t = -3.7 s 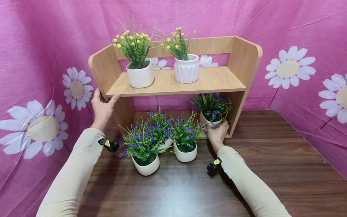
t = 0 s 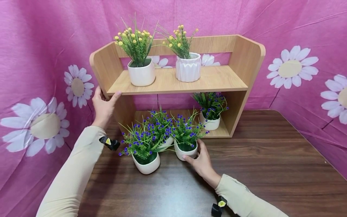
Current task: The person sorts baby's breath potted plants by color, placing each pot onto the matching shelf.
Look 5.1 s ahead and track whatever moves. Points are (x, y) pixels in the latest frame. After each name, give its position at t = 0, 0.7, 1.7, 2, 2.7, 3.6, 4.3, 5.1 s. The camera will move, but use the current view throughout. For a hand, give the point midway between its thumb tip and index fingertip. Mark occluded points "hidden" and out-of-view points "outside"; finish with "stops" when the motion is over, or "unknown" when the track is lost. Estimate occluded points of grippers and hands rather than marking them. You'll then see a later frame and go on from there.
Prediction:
purple baby's breath in white pot: (186, 141) (187, 140) (199, 126) (201, 120) (192, 114) (182, 112) (182, 113) (185, 113)
right hand: (194, 149) (195, 147) (208, 136) (210, 129) (200, 120) (187, 119) (188, 121) (190, 120)

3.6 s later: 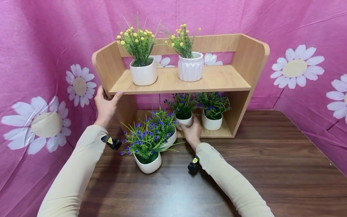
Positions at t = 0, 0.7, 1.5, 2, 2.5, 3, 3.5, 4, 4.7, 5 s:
purple baby's breath in white pot: (164, 130) (164, 130) (164, 130) (164, 130) (164, 130) (164, 130) (164, 130) (166, 132) (163, 138) (160, 140)
right hand: (189, 118) (190, 121) (192, 120) (194, 121) (193, 124) (183, 131) (172, 131) (178, 134) (174, 141) (170, 143)

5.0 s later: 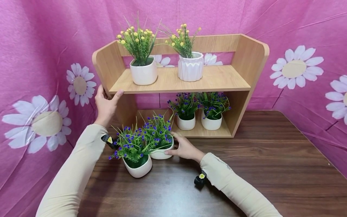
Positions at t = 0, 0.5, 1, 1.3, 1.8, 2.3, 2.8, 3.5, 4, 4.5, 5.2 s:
purple baby's breath in white pot: (159, 139) (160, 140) (159, 126) (159, 118) (161, 113) stops
right hand: (170, 143) (171, 145) (170, 132) (168, 125) (168, 119) stops

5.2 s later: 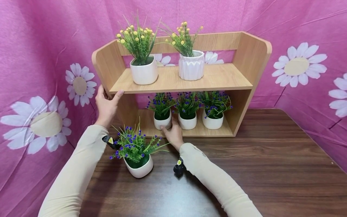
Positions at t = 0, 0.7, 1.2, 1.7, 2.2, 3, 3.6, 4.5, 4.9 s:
left hand: (117, 85) (117, 84) (117, 84) (117, 85) (118, 84) (111, 98) (108, 137) (135, 162) (131, 159)
right hand: (169, 121) (187, 120) (219, 109) (257, 85) (253, 74) stops

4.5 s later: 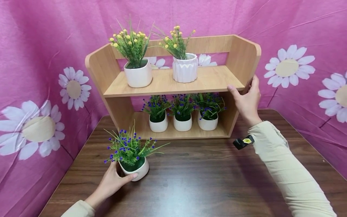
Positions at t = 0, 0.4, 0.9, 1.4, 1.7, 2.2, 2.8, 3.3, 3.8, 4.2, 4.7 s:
purple baby's breath in white pot: (132, 158) (131, 154) (129, 151) (129, 151) (128, 151) (127, 150) (128, 141) (131, 122) (135, 116) stops
left hand: (131, 165) (126, 162) (125, 163) (131, 159) (128, 159) (127, 157) (130, 148) (133, 130) (136, 123) stops

